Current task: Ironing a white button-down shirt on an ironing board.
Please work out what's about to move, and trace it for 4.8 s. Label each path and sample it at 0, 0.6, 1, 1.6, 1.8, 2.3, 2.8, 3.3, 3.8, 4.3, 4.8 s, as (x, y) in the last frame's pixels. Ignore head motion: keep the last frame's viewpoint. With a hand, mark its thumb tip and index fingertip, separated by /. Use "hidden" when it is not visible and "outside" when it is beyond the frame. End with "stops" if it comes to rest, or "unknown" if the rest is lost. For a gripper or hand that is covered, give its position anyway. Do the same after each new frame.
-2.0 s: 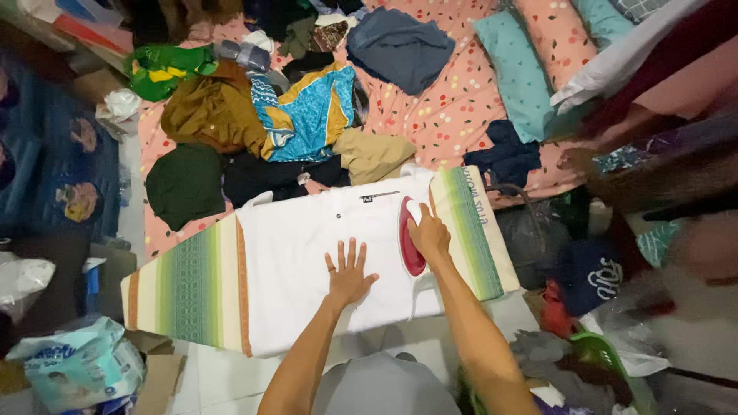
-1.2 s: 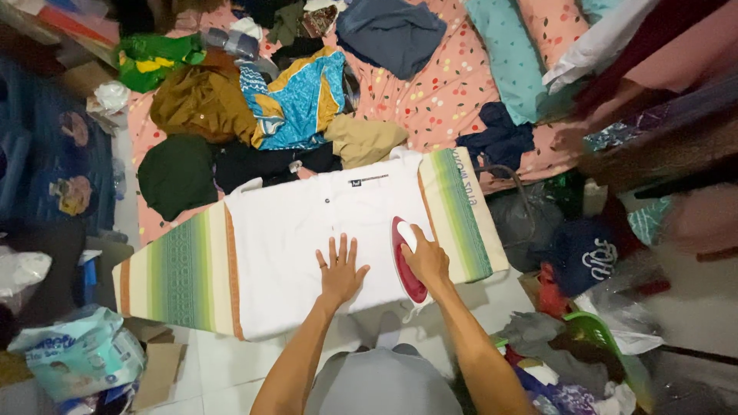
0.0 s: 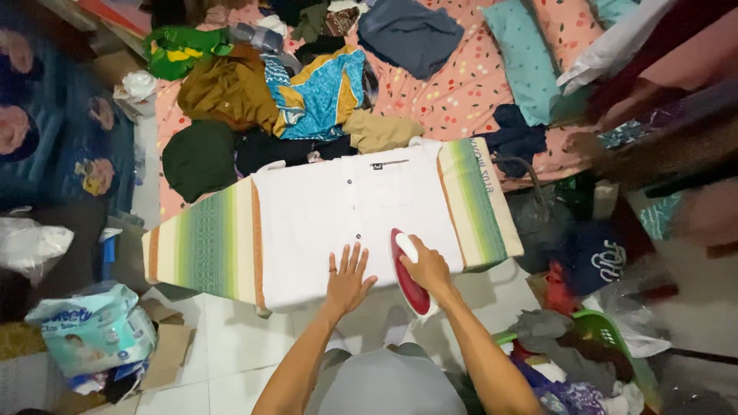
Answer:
red and white iron: (412, 272) (391, 274) (383, 259) (382, 259) (385, 271) (378, 267) (371, 280) (332, 281) (327, 271) (322, 244) (321, 220)
left hand: (375, 278)/(365, 249) (349, 274)/(337, 248) (342, 270)/(322, 246) (339, 271)/(320, 246) (338, 272)/(321, 245) (331, 275)/(317, 248) (323, 278)/(311, 251) (304, 278)/(290, 252) (301, 275)/(285, 250) (300, 267)/(281, 245) (298, 262)/(281, 237)
right hand: (401, 259)/(410, 234) (380, 259)/(389, 237) (374, 244)/(384, 223) (372, 244)/(385, 223) (376, 256)/(388, 234) (369, 252)/(380, 233) (362, 264)/(373, 241) (322, 266)/(336, 244) (316, 257)/(334, 237) (312, 227)/(332, 209) (313, 202)/(333, 187)

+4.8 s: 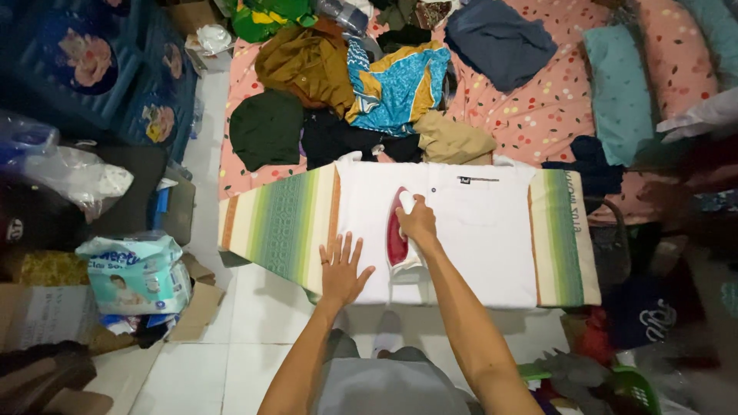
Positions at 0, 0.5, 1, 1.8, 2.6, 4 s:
red and white iron: (400, 228) (400, 204) (400, 205) (402, 258) (402, 272) (379, 297)
left hand: (373, 267)/(359, 238) (356, 238)/(350, 209) (355, 232)/(348, 203) (360, 259)/(349, 233) (359, 274)/(342, 249) (334, 273)/(325, 268)
right hand: (398, 209)/(418, 196) (399, 184)/(419, 174) (399, 185)/(421, 175) (401, 241)/(424, 227) (402, 254)/(425, 240) (369, 280)/(383, 257)

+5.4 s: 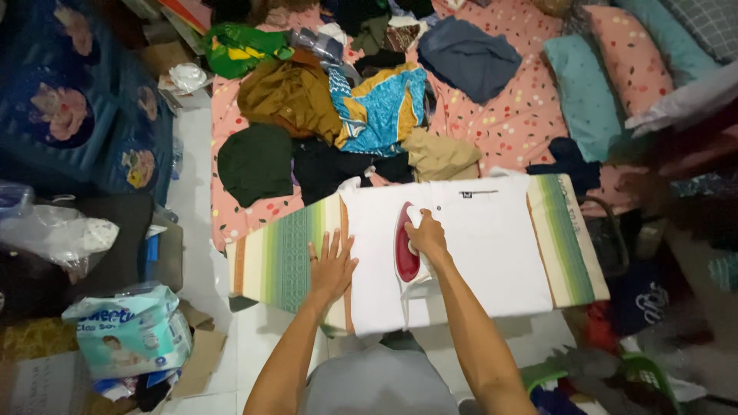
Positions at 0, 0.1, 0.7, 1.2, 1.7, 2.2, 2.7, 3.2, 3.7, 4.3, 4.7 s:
red and white iron: (408, 244) (409, 239) (392, 232) (388, 233) (379, 222) (384, 237) (384, 227) (377, 233) stops
left hand: (355, 261)/(351, 236) (355, 256)/(350, 233) (353, 246)/(344, 223) (353, 246)/(345, 221) (354, 249)/(344, 226) (354, 252)/(342, 224) stops
right hand: (407, 226)/(423, 212) (405, 220)/(422, 204) (381, 215)/(391, 197) (378, 215)/(392, 198) (369, 206)/(380, 187) (374, 219)/(387, 202) (373, 210)/(386, 192) (366, 217)/(377, 197) (361, 226)/(369, 205) (367, 216)/(382, 199) (367, 222)/(379, 204)

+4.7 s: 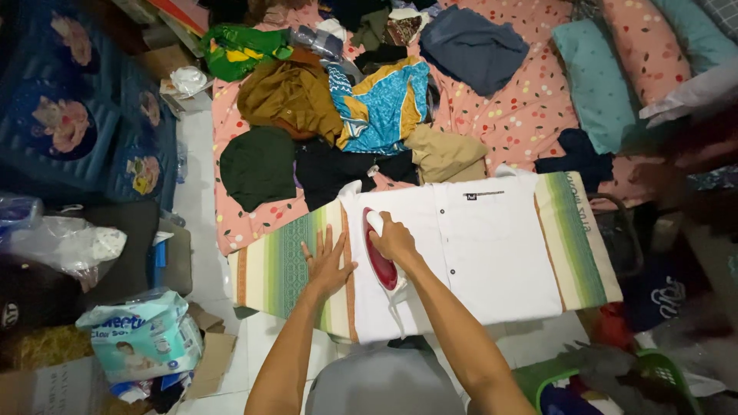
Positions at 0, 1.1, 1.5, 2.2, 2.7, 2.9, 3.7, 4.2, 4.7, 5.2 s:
red and white iron: (382, 250) (400, 285) (422, 304) (434, 323) (434, 318) (424, 326) (378, 309) (380, 326) (381, 324) (381, 335)
left hand: (356, 266)/(345, 231) (373, 304)/(368, 272) (370, 311)/(357, 294) (371, 325)/(360, 322) (367, 330)/(358, 324) (352, 323)/(341, 305) (350, 323)/(337, 291) stops
right hand: (371, 234)/(383, 214) (389, 269)/(400, 246) (412, 288)/(422, 265) (424, 308)/(433, 283) (424, 300)/(438, 276) (414, 310)/(429, 285) (369, 291)/(384, 268) (371, 310)/(384, 285) (371, 307)/(385, 282) (371, 318)/(383, 292)

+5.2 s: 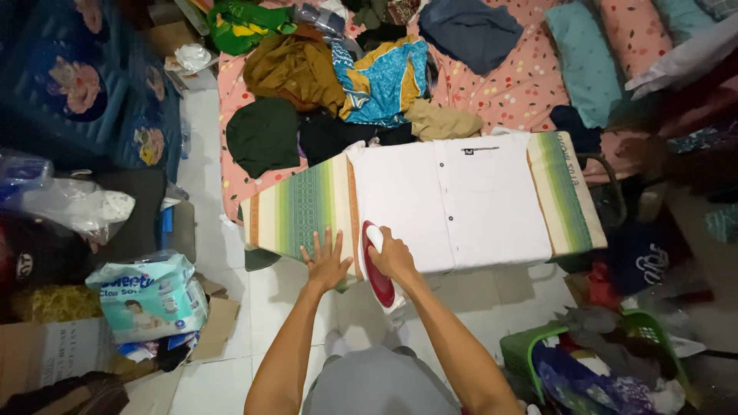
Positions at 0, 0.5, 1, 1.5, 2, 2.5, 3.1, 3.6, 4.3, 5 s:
red and white iron: (379, 265) (387, 266) (399, 256) (399, 273) (396, 256) (383, 226) (384, 227) (375, 188) (390, 208) (410, 246)
left hand: (351, 258)/(339, 231) (353, 256)/(341, 230) (354, 257)/(341, 231) (351, 252)/(338, 229) (352, 251)/(337, 229) (368, 251)/(344, 222) (365, 237)/(350, 208) (362, 208)/(344, 184) (364, 231)/(347, 200) (366, 249)/(367, 224)
right hand: (370, 248)/(382, 227) (377, 250)/(387, 228) (388, 242)/(396, 220) (385, 264)/(382, 240) (385, 242)/(392, 220) (372, 209)/(383, 192) (373, 212)/(382, 194) (363, 175)/(371, 156) (379, 191)/(393, 173) (401, 231)/(411, 209)

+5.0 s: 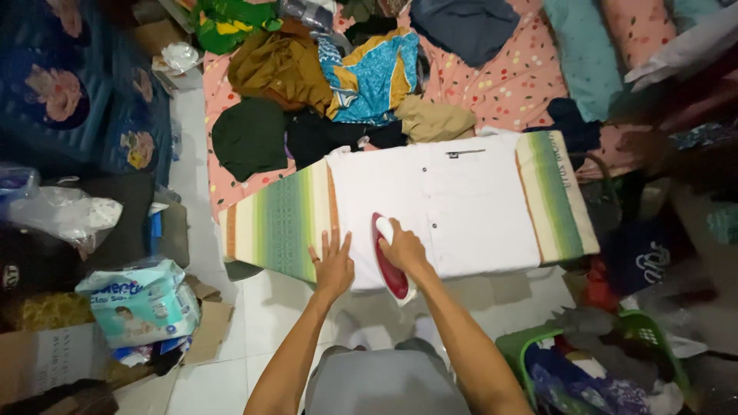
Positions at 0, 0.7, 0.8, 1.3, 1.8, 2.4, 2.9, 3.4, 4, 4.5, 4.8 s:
red and white iron: (391, 256) (427, 284) (432, 287) (481, 280) (558, 246) (606, 178) (604, 174) (611, 196) (592, 201) stops
left hand: (348, 259)/(348, 234) (373, 273)/(360, 254) (375, 280)/(361, 261) (406, 276)/(399, 255) (449, 273)/(448, 247) (485, 245)/(470, 215) (487, 247)/(470, 218) (483, 252)/(468, 223) (473, 262)/(457, 233) (446, 273)/(434, 246) (424, 273)/(410, 248)
right hand: (380, 241)/(391, 218) (403, 270)/(405, 243) (407, 275)/(411, 249) (459, 265)/(469, 261) (538, 244)/(548, 243) (586, 183)/(590, 185) (579, 182)/(591, 179) (587, 205)/(598, 206) (562, 230)/(581, 220) (543, 239)/(543, 235) (518, 248)/(523, 238)

